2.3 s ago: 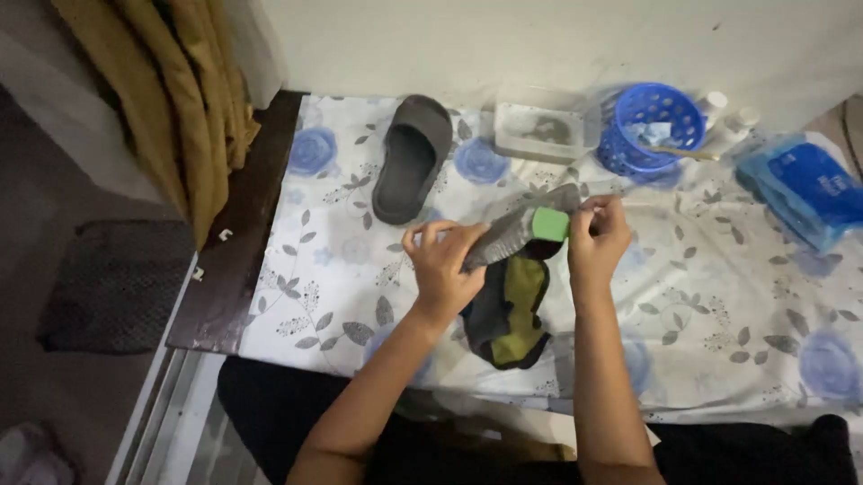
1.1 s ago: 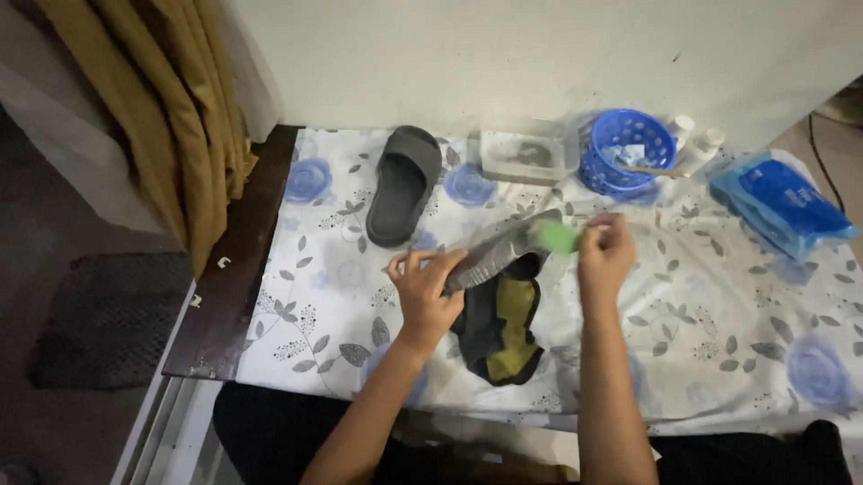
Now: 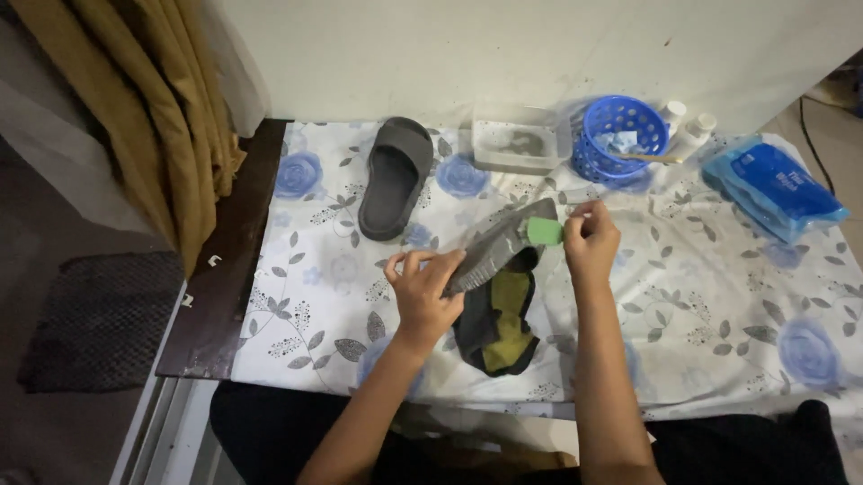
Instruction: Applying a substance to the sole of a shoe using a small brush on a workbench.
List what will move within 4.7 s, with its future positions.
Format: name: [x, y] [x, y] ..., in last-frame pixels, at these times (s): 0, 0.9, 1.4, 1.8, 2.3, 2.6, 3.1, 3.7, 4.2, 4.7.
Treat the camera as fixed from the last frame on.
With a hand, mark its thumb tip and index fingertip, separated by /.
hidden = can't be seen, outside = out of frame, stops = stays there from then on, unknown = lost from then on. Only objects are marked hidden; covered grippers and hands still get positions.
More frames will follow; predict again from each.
dark grey slide sandal: [502, 247] [510, 241] [519, 240] [496, 230] [495, 232] [493, 233] [502, 254] [486, 256] [502, 250] [503, 254]
green scrubbing brush: [553, 232] [519, 261] [552, 249] [606, 210] [509, 248] [534, 219] [578, 179] [549, 131] [567, 164] [560, 245]
left hand: [452, 270]/[463, 257] [465, 266]/[479, 247] [487, 250]/[500, 236] [453, 264]/[446, 244] [461, 271]/[450, 254] [463, 269]/[451, 252] [461, 276]/[480, 257] [448, 287]/[440, 233] [510, 291]/[505, 262] [533, 297]/[501, 285]
right hand: [581, 219]/[574, 217] [552, 236]/[539, 236] [587, 228]/[575, 228] [629, 215]/[615, 219] [525, 256]/[520, 244] [544, 238]/[543, 235] [588, 195]/[586, 199] [564, 145]/[566, 147] [586, 169]/[592, 185] [565, 235]/[586, 240]

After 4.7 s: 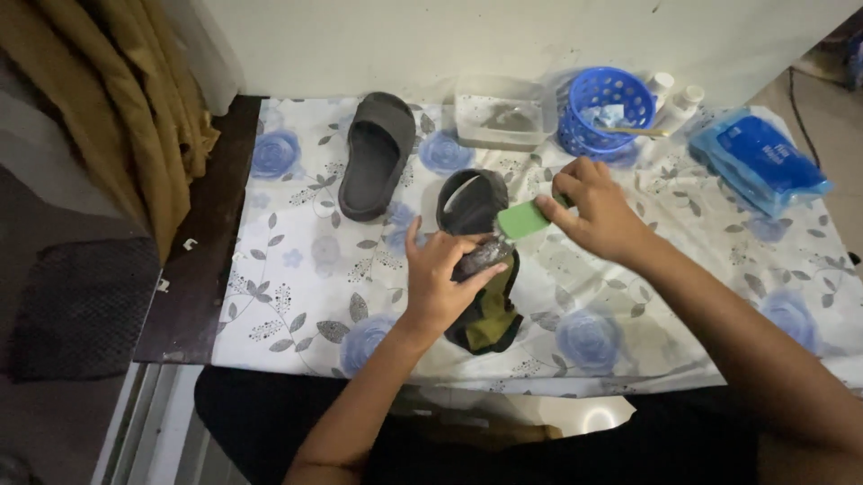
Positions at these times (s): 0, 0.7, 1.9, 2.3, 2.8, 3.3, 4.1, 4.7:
dark grey slide sandal: [475, 224] [478, 224] [479, 226] [480, 225] [474, 224] [486, 217] [491, 216] [503, 215]
green scrubbing brush: [535, 214] [549, 219] [531, 237] [540, 233] [515, 252] [506, 251] [511, 245] [501, 270]
left hand: [506, 266]/[473, 255] [494, 270]/[486, 258] [499, 275]/[485, 266] [493, 276]/[480, 267] [492, 282]/[474, 264] [483, 271]/[462, 261] [497, 273]/[476, 262] [507, 277]/[490, 268]
right hand: [540, 203]/[562, 208] [561, 185]/[575, 215] [546, 191]/[551, 225] [555, 192]/[562, 223] [526, 207]/[534, 232] [505, 211]/[518, 240] [519, 196]/[535, 221] [504, 226]/[534, 242]

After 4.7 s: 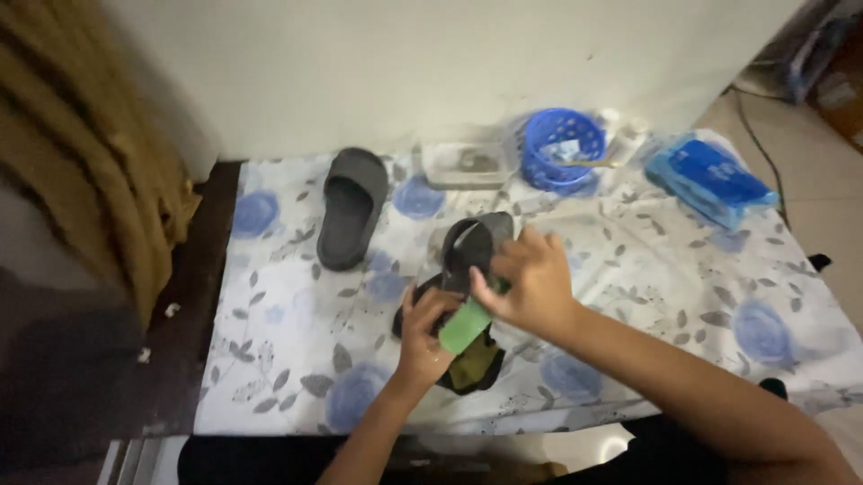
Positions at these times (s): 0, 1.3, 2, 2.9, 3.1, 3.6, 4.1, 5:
dark grey slide sandal: [471, 263] [484, 266] [473, 268] [428, 266] [424, 263] [440, 264] [452, 280] [463, 282]
green scrubbing brush: [473, 317] [507, 290] [512, 268] [492, 153] [486, 164] [507, 165] [506, 254] [486, 287]
left hand: [481, 323]/[463, 315] [496, 325]/[478, 314] [486, 325]/[463, 314] [419, 316]/[401, 302] [416, 319]/[401, 314] [427, 331]/[419, 314] [444, 342]/[436, 323] [452, 342]/[438, 335]
right hand: [471, 275]/[502, 287] [521, 234]/[537, 264] [515, 231]/[546, 251] [504, 153]/[519, 145] [509, 159]/[506, 159] [523, 173]/[532, 178] [520, 236]/[527, 262] [513, 268]/[519, 288]

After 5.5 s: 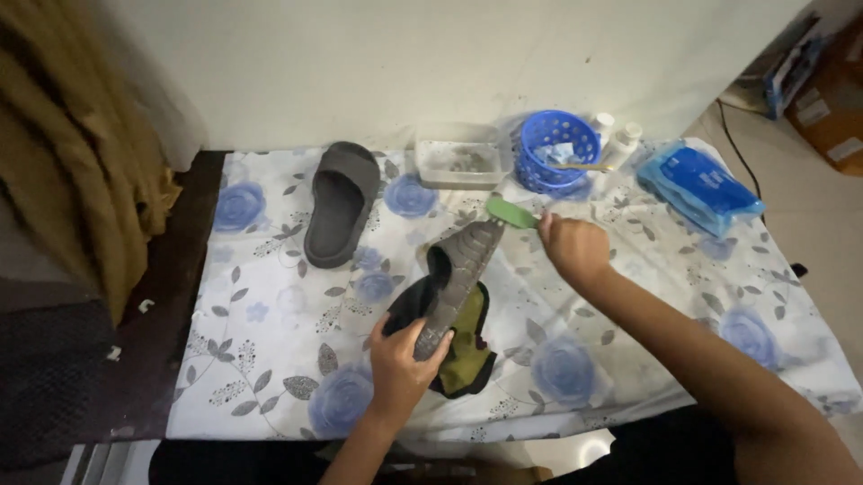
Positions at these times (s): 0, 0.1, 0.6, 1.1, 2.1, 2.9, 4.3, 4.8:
green scrubbing brush: [522, 218] [488, 265] [470, 303] [516, 233] [472, 273] [478, 297] [471, 294] [495, 237]
left hand: [448, 336]/[428, 323] [447, 334]/[427, 323] [446, 333]/[427, 326] [450, 335]/[435, 323] [448, 330]/[430, 303] [456, 315]/[431, 284] [453, 321]/[432, 294] [452, 323]/[430, 292]
right hand: [539, 227]/[548, 250] [520, 257]/[518, 275] [505, 284]/[512, 303] [533, 237]/[539, 266] [495, 266]/[513, 276] [500, 298]/[522, 298] [503, 300]/[511, 292] [510, 266]/[523, 268]

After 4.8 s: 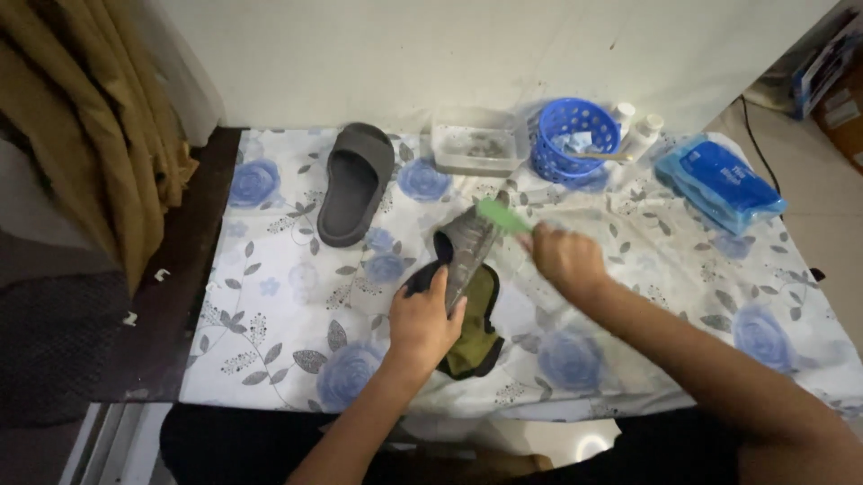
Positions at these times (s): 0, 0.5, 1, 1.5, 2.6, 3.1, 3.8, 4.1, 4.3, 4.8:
green scrubbing brush: [510, 222] [494, 247] [494, 256] [524, 212] [513, 211] [474, 278] [530, 200] [548, 168] [537, 136] [510, 152]
left hand: [464, 305]/[443, 275] [465, 305]/[446, 274] [464, 306]/[446, 276] [466, 307]/[448, 275] [464, 306]/[447, 273] [465, 307]/[447, 277] [472, 312]/[458, 275] [466, 312]/[447, 275] [462, 314]/[441, 279] [482, 303]/[448, 249]
right hand: [523, 252]/[537, 254] [519, 259]/[535, 261] [514, 274]/[533, 276] [530, 237]/[553, 248] [521, 238]/[543, 245] [509, 281]/[513, 273] [540, 212]/[564, 220] [554, 175]/[566, 176] [549, 148]/[558, 146] [526, 156]/[530, 158]

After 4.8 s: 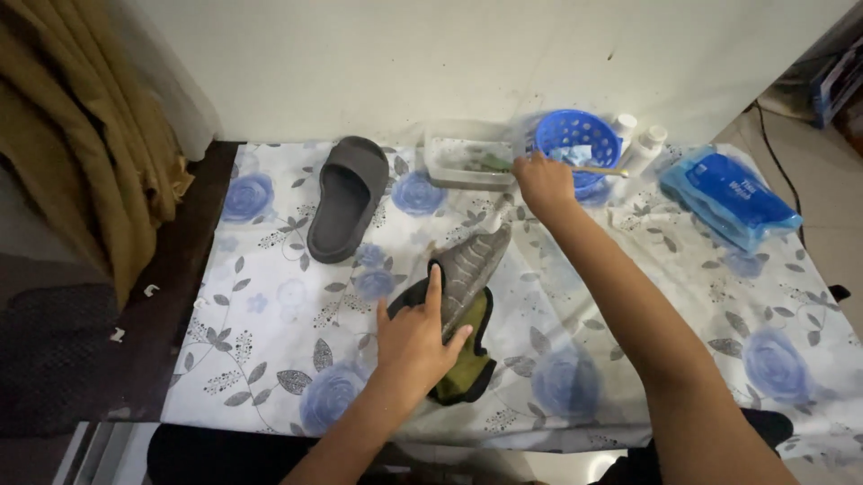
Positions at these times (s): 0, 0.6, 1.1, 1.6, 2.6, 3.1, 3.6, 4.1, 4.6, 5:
green scrubbing brush: [506, 166] [509, 163] [514, 267] [478, 313] [477, 320] [517, 243] [489, 287] [488, 285] [519, 236] [527, 238]
left hand: [467, 327]/[433, 269] [450, 337]/[426, 310] [452, 341]/[431, 322] [457, 339]/[434, 322] [455, 337]/[431, 315] [452, 334]/[432, 316] [460, 337]/[437, 321] [457, 334]/[435, 319] [456, 333]/[434, 320] [460, 339]/[441, 325]
right hand: [522, 170]/[527, 172] [524, 177]/[532, 179] [539, 292]/[534, 285] [510, 332]/[506, 319] [512, 346]/[507, 333] [525, 281]/[524, 272] [518, 319]/[507, 306] [516, 323]/[508, 304] [533, 282]/[520, 260] [536, 284]/[530, 270]

